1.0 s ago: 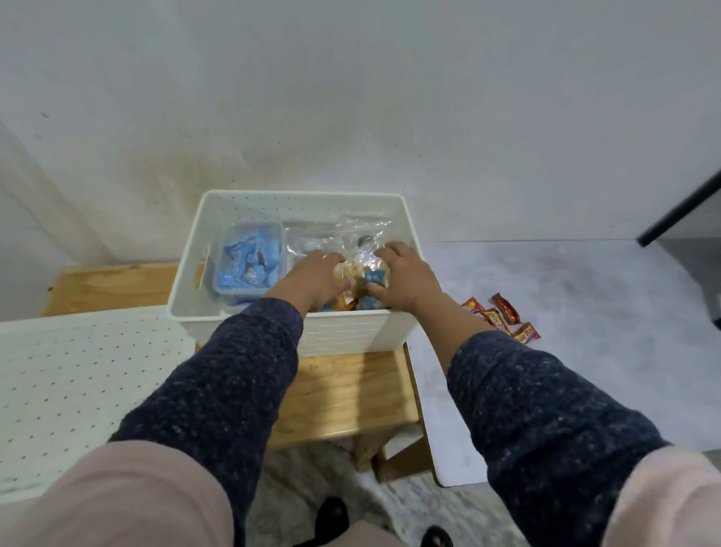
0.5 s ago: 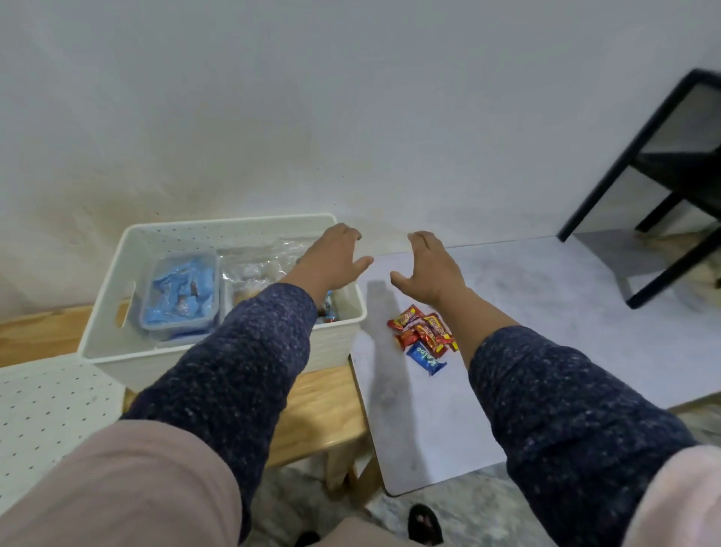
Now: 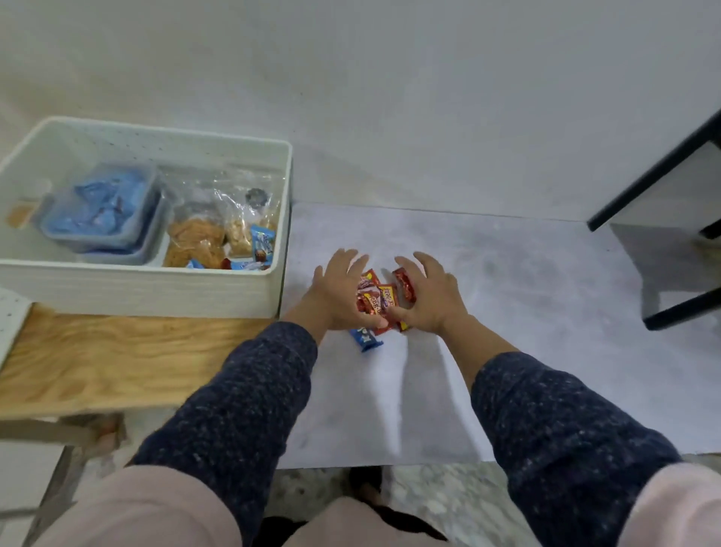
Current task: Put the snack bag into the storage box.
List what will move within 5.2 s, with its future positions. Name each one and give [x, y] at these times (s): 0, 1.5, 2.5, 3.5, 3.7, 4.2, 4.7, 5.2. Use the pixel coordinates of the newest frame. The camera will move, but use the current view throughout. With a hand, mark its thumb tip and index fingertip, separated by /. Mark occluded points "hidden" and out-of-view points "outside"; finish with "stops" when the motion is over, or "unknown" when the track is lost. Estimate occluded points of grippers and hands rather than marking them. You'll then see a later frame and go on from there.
bunch of red and blue snack packets: [380, 306] [339, 213] [198, 255] hidden hidden hidden hidden hidden
white perforated box lid: [9, 319] [9, 319] [9, 319] [9, 319] [9, 319] outside outside outside
left hand: [384, 321]/[362, 252] [347, 211]/[333, 201] [176, 236]/[159, 221] outside outside outside outside outside
right hand: [388, 308]/[400, 256] [381, 199]/[389, 196] [196, 232]/[221, 204] outside outside outside outside outside

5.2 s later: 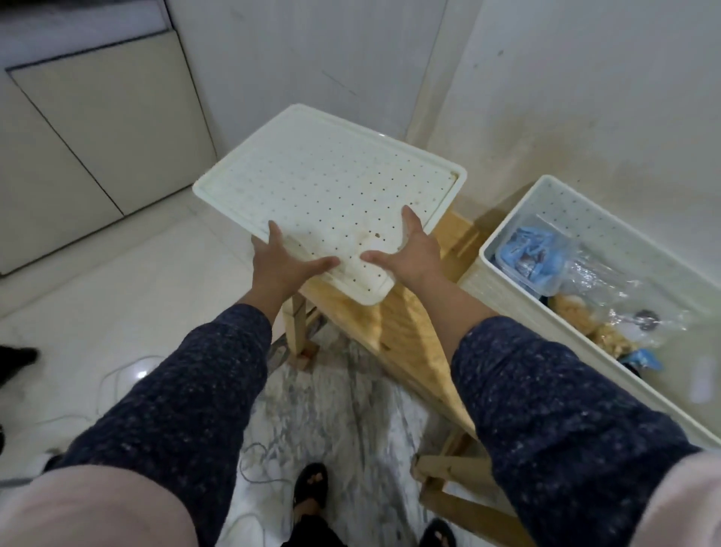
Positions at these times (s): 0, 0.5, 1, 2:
white perforated box lid: [332, 197] [506, 217] [613, 288] [655, 316]
left hand: [340, 257]/[270, 219] [556, 297]/[449, 240] [669, 363]/[568, 294] [666, 372]/[627, 324]
right hand: [362, 251]/[409, 206] [581, 295]/[624, 237] [689, 362]/[716, 314] [709, 384]/[720, 347]

